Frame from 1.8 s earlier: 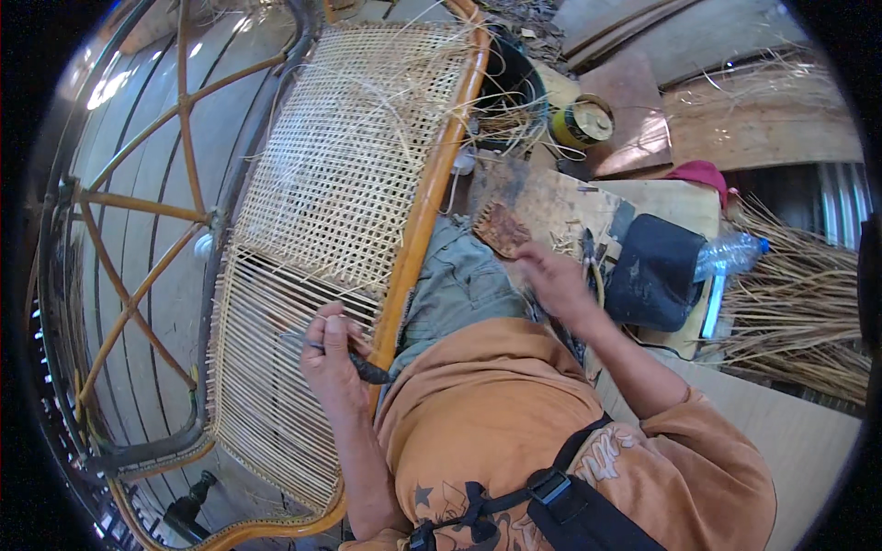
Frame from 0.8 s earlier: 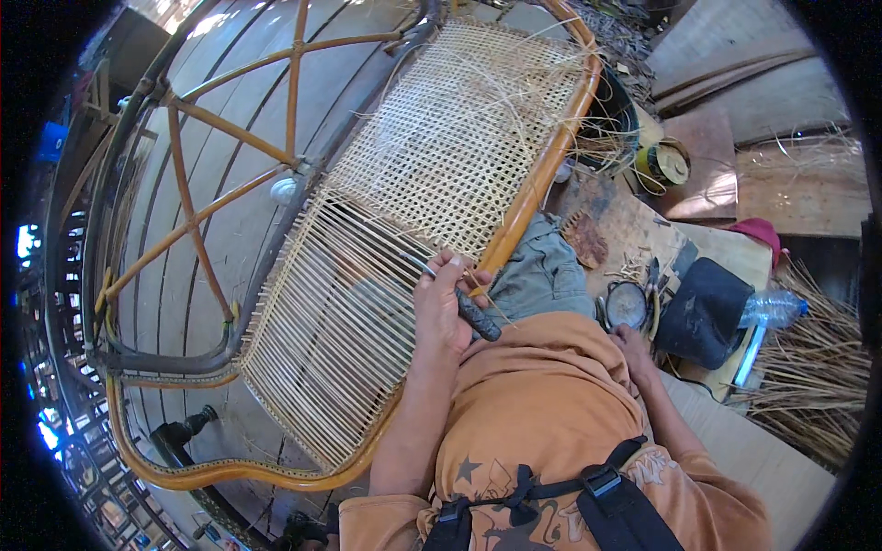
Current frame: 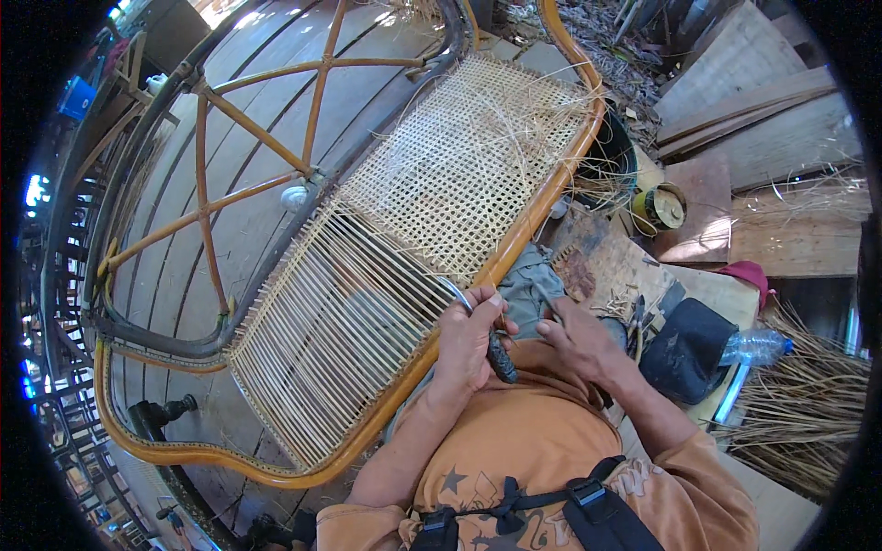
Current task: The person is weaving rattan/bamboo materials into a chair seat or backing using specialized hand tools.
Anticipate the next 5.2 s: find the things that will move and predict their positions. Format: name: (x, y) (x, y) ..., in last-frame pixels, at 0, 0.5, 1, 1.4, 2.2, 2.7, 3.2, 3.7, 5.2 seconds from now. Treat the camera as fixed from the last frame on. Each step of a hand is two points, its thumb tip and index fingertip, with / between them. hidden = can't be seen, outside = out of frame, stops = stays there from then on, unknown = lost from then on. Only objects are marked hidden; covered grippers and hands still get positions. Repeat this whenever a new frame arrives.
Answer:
knife with dark wrapped handle: (484, 331) (497, 330) (480, 337) (468, 319) (434, 340) (427, 320) (402, 292) (408, 279) (392, 275)
large black-handled scissors: (568, 335) (540, 326) (555, 332) (606, 365) hidden hidden hidden hidden hidden
thin rattan strand: (505, 341) (508, 356) (511, 372) (501, 323) (484, 310) (467, 293) (455, 269) (461, 273) (444, 266)
left hand: (498, 296)/(495, 294) (512, 299)/(511, 297) (511, 323)/(509, 323) (494, 297)/(493, 295) (445, 303)/(444, 308) (439, 306)/(435, 316) (430, 285)/(420, 286) (440, 280)/(420, 281) (425, 277)/(410, 270)
right hand: (543, 323)/(554, 313) (517, 322)/(531, 313) (533, 341)/(537, 325) (584, 345)/(594, 349) (552, 304)/(553, 300) (502, 305)/(504, 302) (485, 276)/(494, 279) (481, 285)/(488, 290) (479, 290)/(484, 289)

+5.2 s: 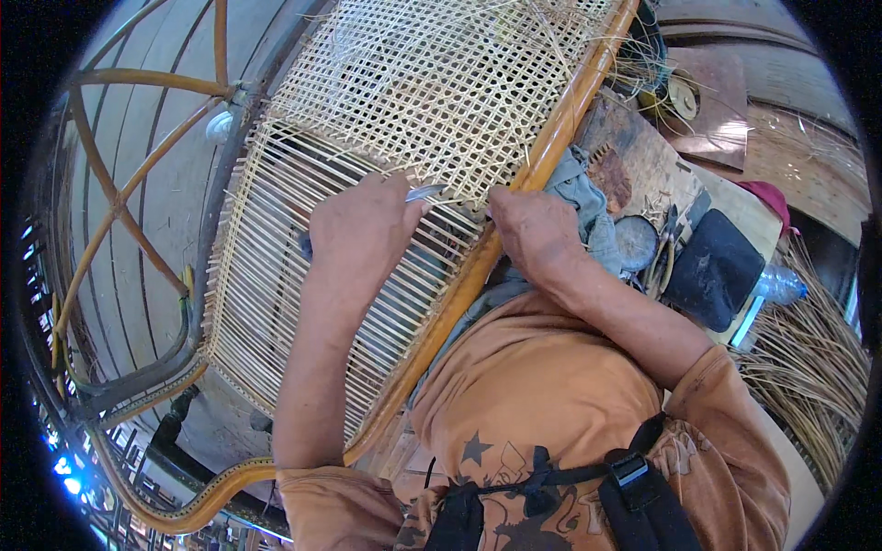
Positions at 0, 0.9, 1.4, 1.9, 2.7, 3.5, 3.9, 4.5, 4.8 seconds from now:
knife with dark wrapped handle: (375, 218) (438, 216) (446, 210) (405, 217) (381, 218) (461, 206) (453, 200) stops
thin rattan strand: (460, 204) (492, 208) (513, 198) (471, 210) (480, 211) (467, 174) (467, 174) (467, 174) hidden
left hand: (425, 212)/(398, 203) (454, 209)/(442, 202) (460, 211)/(444, 211) (417, 220)/(405, 225) (409, 199)/(405, 201) (490, 206)/(477, 215) (479, 201)/(475, 212) (482, 198)/(477, 206) (483, 198)/(477, 202)
right hand: (499, 215)/(505, 212) (512, 198)/(517, 194) (531, 181)/(541, 179) (497, 197)/(506, 194) (531, 189)/(534, 184) (611, 107)/(612, 96) (620, 106)/(617, 103) (603, 94)/(600, 90) (592, 91)/(587, 85)

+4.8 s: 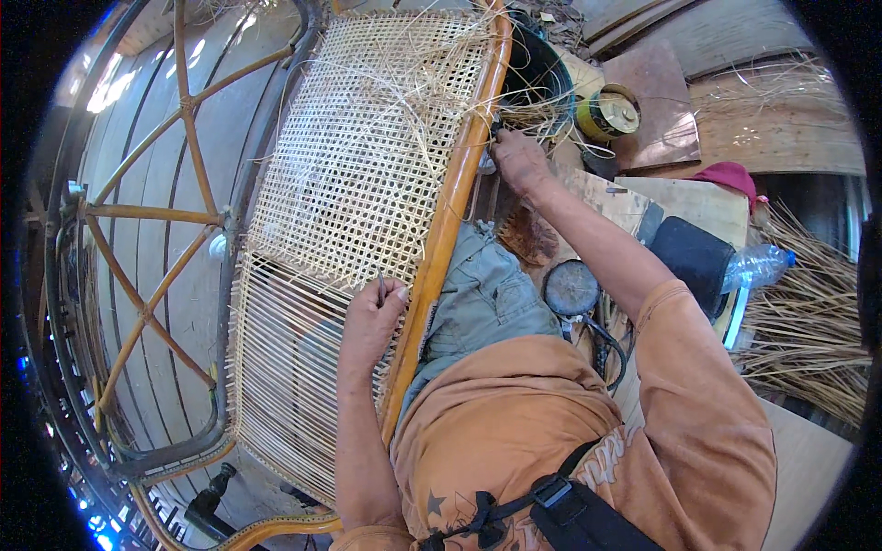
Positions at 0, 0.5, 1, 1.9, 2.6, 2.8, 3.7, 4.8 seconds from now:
knife with dark wrapped handle: (379, 298) (378, 297) (376, 327) (384, 302) (381, 300) (379, 301) (386, 293) (387, 282)
short pale rattan stick: (513, 143) (512, 136) (510, 248) (429, 280) (428, 281) (433, 280) (554, 192) (541, 194)
right hand: (501, 153)/(498, 148) (522, 153)/(516, 147) (529, 244)/(522, 247) (456, 274)/(455, 281) (450, 276)/(457, 290) (463, 276)/(466, 288) (576, 202)/(567, 206) (546, 200)/(542, 191)

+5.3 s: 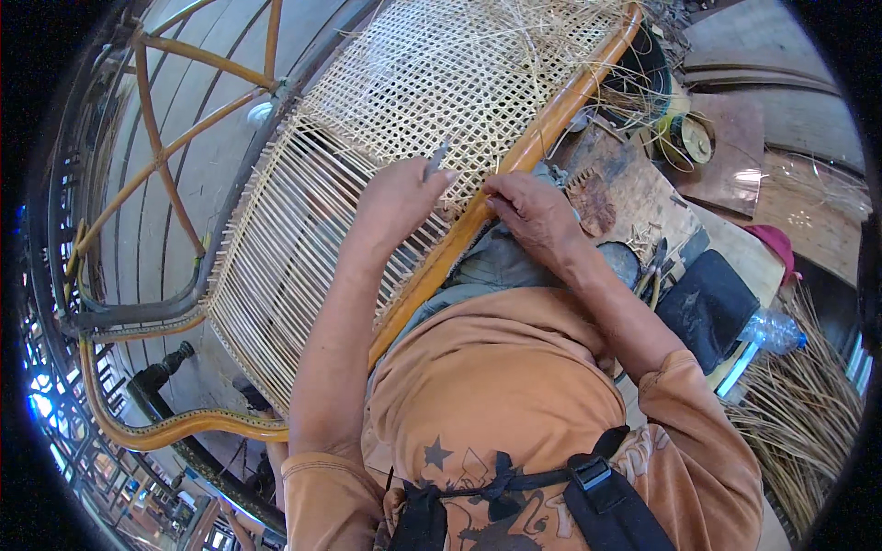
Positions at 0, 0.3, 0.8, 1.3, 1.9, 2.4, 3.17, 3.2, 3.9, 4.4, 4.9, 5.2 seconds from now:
knife with dark wrapped handle: (423, 178) (398, 210) (398, 216) (391, 219) (396, 212) (396, 201) (423, 201) (427, 201) (396, 234) (430, 212) (439, 192) (441, 187)
left hand: (449, 186)/(426, 194) (419, 216)/(406, 204) (423, 211)/(413, 204) (410, 212)/(405, 205) (401, 212)/(396, 209) (415, 201)/(399, 197) (454, 208)/(421, 208) (455, 207)/(423, 207) (417, 222)/(405, 229) (442, 209)/(429, 214) (457, 194)/(440, 199) (447, 194)/(440, 193)
right hand: (493, 203)/(491, 188) (477, 202)/(476, 193) (478, 204)/(478, 197) (494, 204)/(479, 192) (496, 211)/(473, 205) (511, 197)/(507, 183) (670, 205)/(667, 202) (671, 211)/(670, 207) (644, 229)/(647, 223) (527, 201)/(522, 186) (497, 190)/(490, 183) (492, 193)/(488, 185)

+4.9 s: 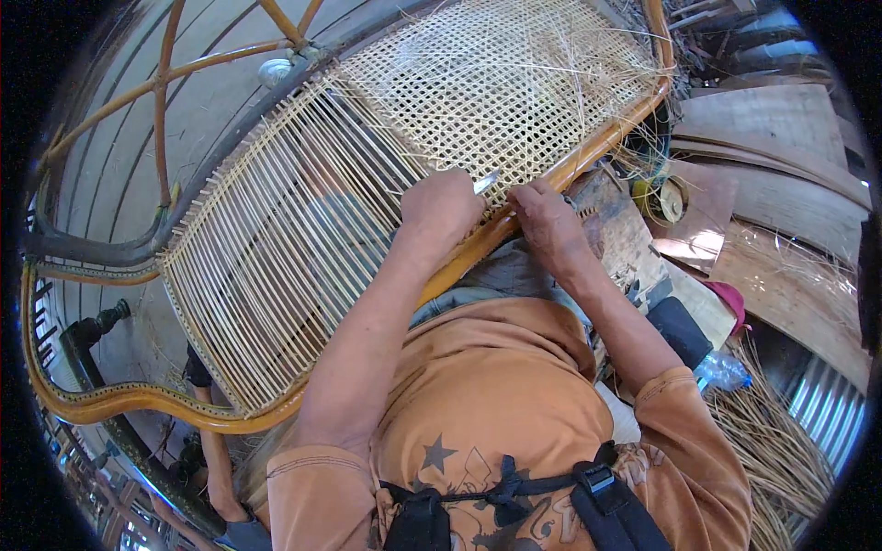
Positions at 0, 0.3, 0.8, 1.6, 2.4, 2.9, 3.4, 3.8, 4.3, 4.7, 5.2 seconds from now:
knife with dark wrapped handle: (462, 194) (465, 190) (470, 187) (420, 194) (420, 192) (422, 190) (449, 217) (465, 223) (444, 221) (439, 220) (436, 231)
left hand: (481, 201)/(459, 201) (472, 198)/(460, 196) (475, 194)/(463, 190) (434, 202)/(416, 193) (440, 203)/(419, 205) (436, 197)/(420, 187) (472, 215)/(464, 221) (484, 225)/(480, 229) (467, 211)/(470, 217) (466, 207)/(470, 216) (463, 206)/(465, 212)
right hand: (519, 206)/(514, 198) (515, 208)/(511, 200) (511, 211)/(508, 206) (638, 262)/(639, 257) (632, 278)/(636, 278) (640, 273)/(642, 270) (526, 239)/(524, 224) (513, 223)/(508, 213) (516, 209)/(510, 203) (514, 212)/(509, 205) (505, 216)/(504, 209)

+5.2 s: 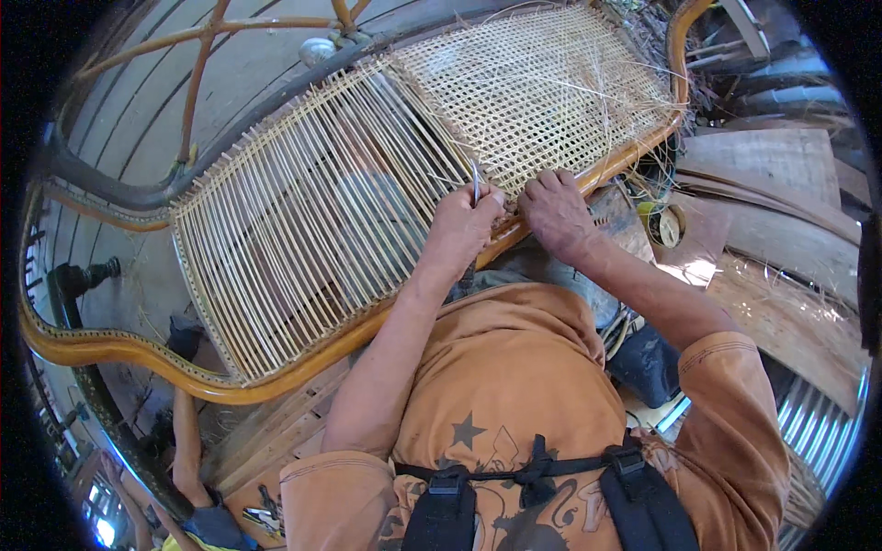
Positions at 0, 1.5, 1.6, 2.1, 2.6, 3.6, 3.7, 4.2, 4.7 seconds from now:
knife with dark wrapped handle: (473, 216) (454, 189) (455, 190) (437, 191) (410, 215) (515, 277) (497, 235) (444, 146) (547, 220)
large black-handled scissors: hidden (600, 380) (612, 364) (609, 315) (534, 278) (593, 312) (603, 328) (581, 355) hidden
left hand: (502, 195)/(500, 203) (472, 203)/(456, 188) (472, 202)/(454, 187) (454, 198)/(438, 200) (444, 205)/(434, 217) (536, 267)/(515, 272) (519, 229)/(494, 233) (474, 145)/(445, 156) (554, 214)/(547, 204)
right hand: (530, 214)/(529, 208) (589, 365)/(590, 356) (609, 356)/(604, 346) (592, 304)/(577, 296) (492, 226)/(505, 275) (578, 306)/(579, 313) (589, 315)/(590, 319) (574, 351)/(587, 345) (548, 250)/(548, 224)

